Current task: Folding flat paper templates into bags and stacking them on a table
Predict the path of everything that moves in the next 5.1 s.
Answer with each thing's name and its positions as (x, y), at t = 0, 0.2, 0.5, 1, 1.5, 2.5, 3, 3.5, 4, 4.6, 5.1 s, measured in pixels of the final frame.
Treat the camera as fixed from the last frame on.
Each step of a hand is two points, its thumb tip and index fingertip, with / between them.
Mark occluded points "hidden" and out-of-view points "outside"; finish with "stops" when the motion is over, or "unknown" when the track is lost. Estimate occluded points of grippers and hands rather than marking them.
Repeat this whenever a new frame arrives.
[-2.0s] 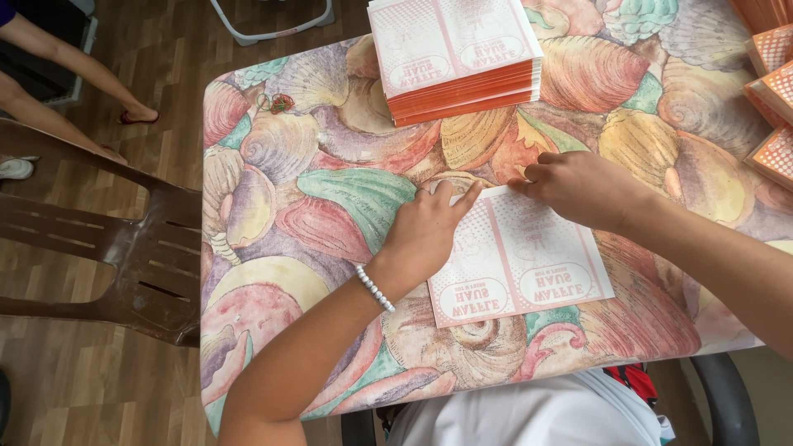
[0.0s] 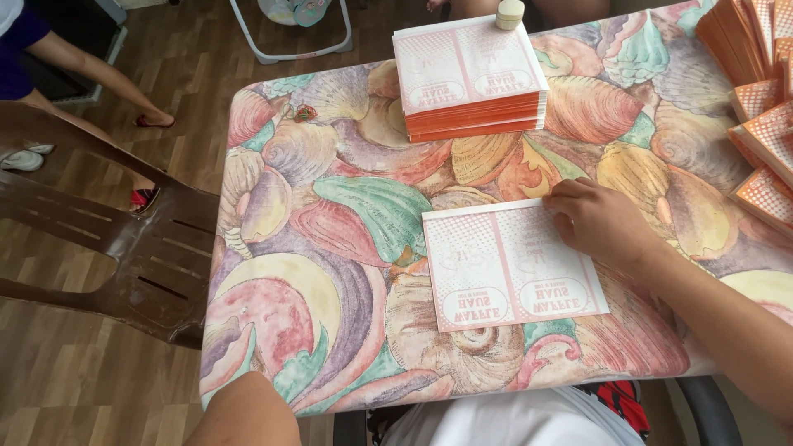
orange and white Waffle Haus paper bag template: (512, 264) (514, 264) (515, 266) (513, 265) (523, 264) (517, 266) (520, 261) (544, 183) (515, 211) (524, 273) (522, 271)
right hand: (558, 210)/(545, 207) (558, 210)/(547, 208) (560, 211)/(546, 207) (563, 211)/(537, 200) (559, 218)/(550, 213) (560, 213)/(552, 215) (584, 186)/(577, 169) (675, 158)/(716, 39) (480, 145)/(486, 142) (463, 198)/(460, 193) (461, 203)/(456, 196)

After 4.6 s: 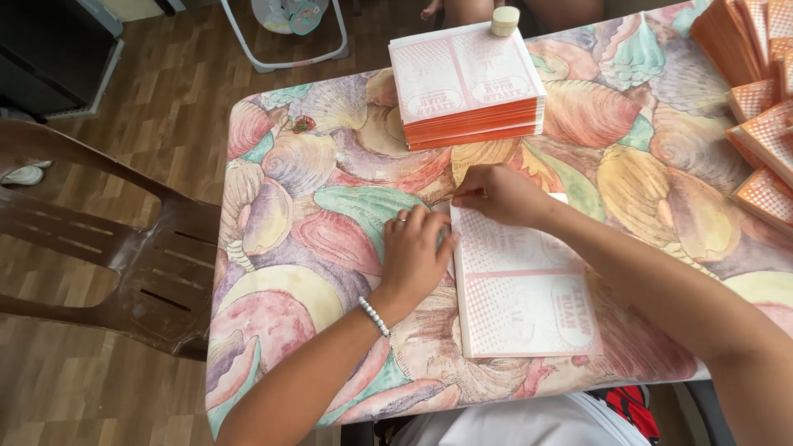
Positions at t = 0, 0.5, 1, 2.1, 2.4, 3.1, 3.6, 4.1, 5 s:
left hand: (458, 236)/(449, 225) (464, 250)/(447, 220) (465, 252)/(448, 216) (467, 250)/(448, 213) (468, 251)/(448, 213) (466, 249)/(475, 201) (473, 243)/(477, 206) (471, 244)/(484, 210) (477, 239)/(490, 208)
right hand: (460, 202)/(457, 197) (459, 206)/(454, 199) (462, 210)/(459, 206) (481, 218)/(488, 227) (481, 217)/(482, 224) (522, 210)/(514, 218) (549, 225)/(535, 218) (548, 220)/(527, 215) (561, 213)/(561, 220)

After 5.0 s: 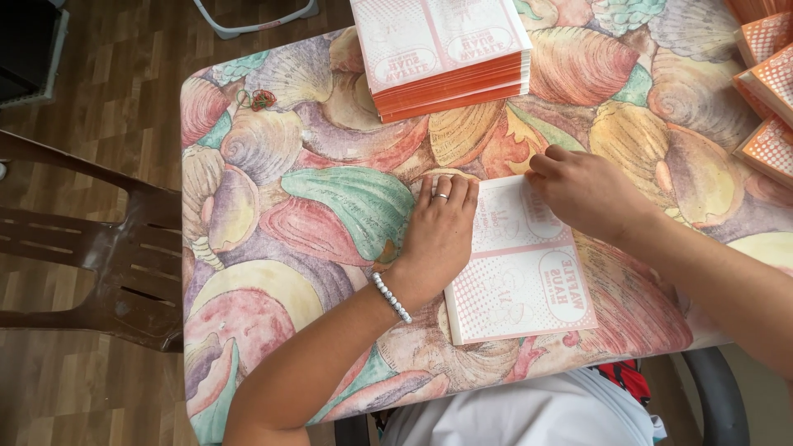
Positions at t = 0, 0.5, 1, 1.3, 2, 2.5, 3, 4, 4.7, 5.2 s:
orange and white Waffle Haus paper bag template: (514, 255) (516, 257) (515, 255) (513, 253) (519, 204) (540, 143) (542, 145) (525, 168) (491, 201) (514, 177)
left hand: (459, 218)/(472, 182) (461, 217)/(472, 185) (442, 212)/(458, 189) (451, 202)/(451, 191) (462, 147)/(450, 151) (466, 163)/(472, 153) (459, 158)/(469, 151) (448, 139)/(448, 131) (483, 175)/(455, 113) (470, 164)/(470, 138)
right hand: (550, 183)/(550, 189) (511, 194)/(514, 197) (519, 196)/(518, 193) (513, 194)/(512, 196) (549, 178)/(548, 157) (575, 160)/(573, 125) (574, 164)/(571, 139) (612, 146)/(593, 155) (500, 175)/(509, 110) (525, 162)/(548, 118)

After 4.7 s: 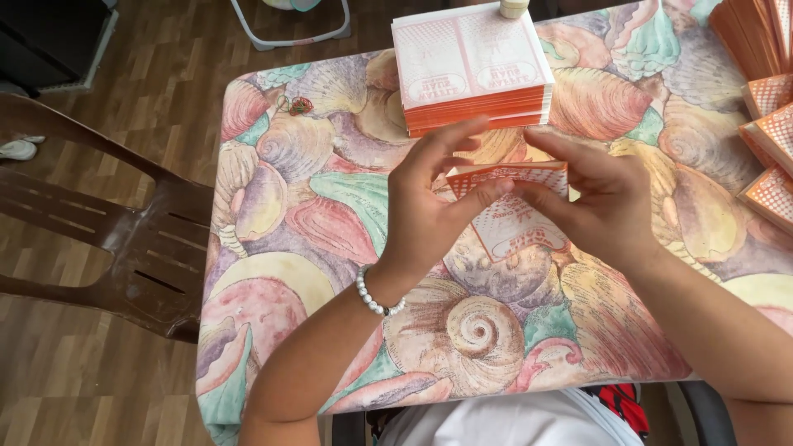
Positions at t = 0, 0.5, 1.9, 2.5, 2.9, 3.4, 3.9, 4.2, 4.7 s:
orange and white Waffle Haus paper bag template: (512, 211) (534, 193) (499, 209) (502, 213) (508, 214) (531, 205) (534, 232) (534, 219) (524, 178)
left hand: (508, 185)/(488, 129) (496, 176)/(498, 153) (492, 180)/(485, 167) (490, 178)/(483, 170) (483, 169)/(476, 162) (493, 179)/(490, 171) (496, 186)/(494, 182) (486, 184)/(483, 183) (460, 190)/(457, 171)
right hand: (520, 190)/(534, 132) (543, 181)/(567, 144) (548, 209)/(552, 197) (549, 207)/(557, 197) (562, 206)/(580, 144) (576, 182)/(582, 169) (591, 182)/(597, 167) (529, 153)/(547, 113) (477, 207)/(491, 212)

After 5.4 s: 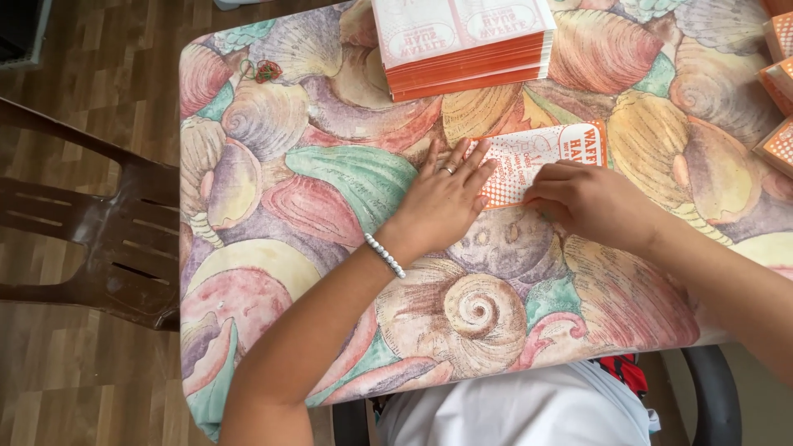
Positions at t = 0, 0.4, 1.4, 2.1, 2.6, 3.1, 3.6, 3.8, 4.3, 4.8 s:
orange and white Waffle Haus paper bag template: (527, 161) (534, 164) (540, 158) (539, 165) (519, 168) (533, 163) (530, 166) (512, 170) (535, 175) (503, 177)
left hand: (490, 200)/(497, 161) (488, 201)/(493, 152) (481, 209)/(496, 155) (488, 208)/(499, 153) (484, 207)/(495, 152) (490, 206)/(496, 153) (486, 209)/(490, 150) (485, 209)/(492, 150) (485, 153)/(478, 146) (450, 162)/(446, 159)
right hand: (530, 208)/(525, 204) (559, 209)/(545, 199) (523, 205)/(515, 204) (590, 204)/(576, 193) (527, 147)/(519, 144) (556, 216)/(551, 194) (544, 168)/(528, 151) (521, 161)/(513, 153) (575, 136)/(577, 119) (730, 94)/(715, 90)

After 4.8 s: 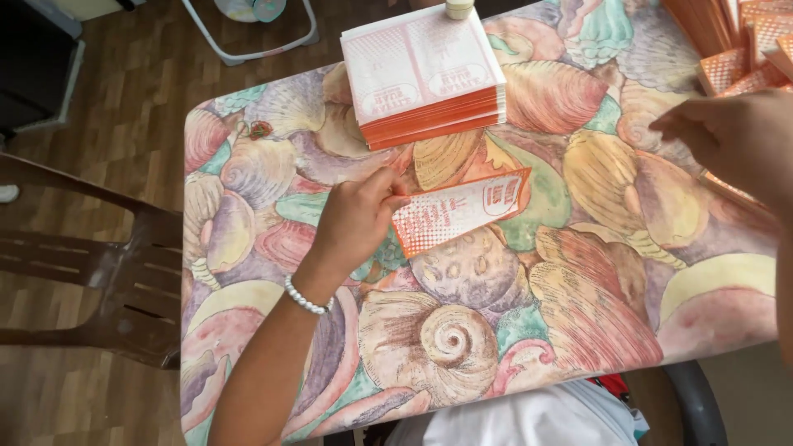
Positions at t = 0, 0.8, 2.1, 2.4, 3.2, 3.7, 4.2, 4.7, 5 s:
bunch of flat paper templates: (421, 62) (421, 62) (402, 49) (409, 49) (405, 55) (401, 55) (395, 66) (408, 121) (442, 117)
small cream jar: (458, 7) (458, 7) (458, 7) (458, 7) (458, 7) (458, 7) (436, 19) (438, 6) (438, 6)
left hand: (414, 200)/(410, 198) (375, 113)/(355, 79) (373, 102)/(373, 103) (370, 104)/(372, 95) (370, 93)/(367, 92) (376, 101)/(326, 61) (361, 118)/(357, 105) (370, 168)/(355, 158) (349, 167)/(337, 118)
right hand: (654, 130)/(642, 126) (621, 129)/(620, 96) (419, 71)/(414, 68) (397, 103)/(395, 99) (390, 103)/(394, 96) (395, 97)/(380, 58) (435, 23)/(428, 17) (478, 97)/(475, 68) (508, 129)/(504, 111)

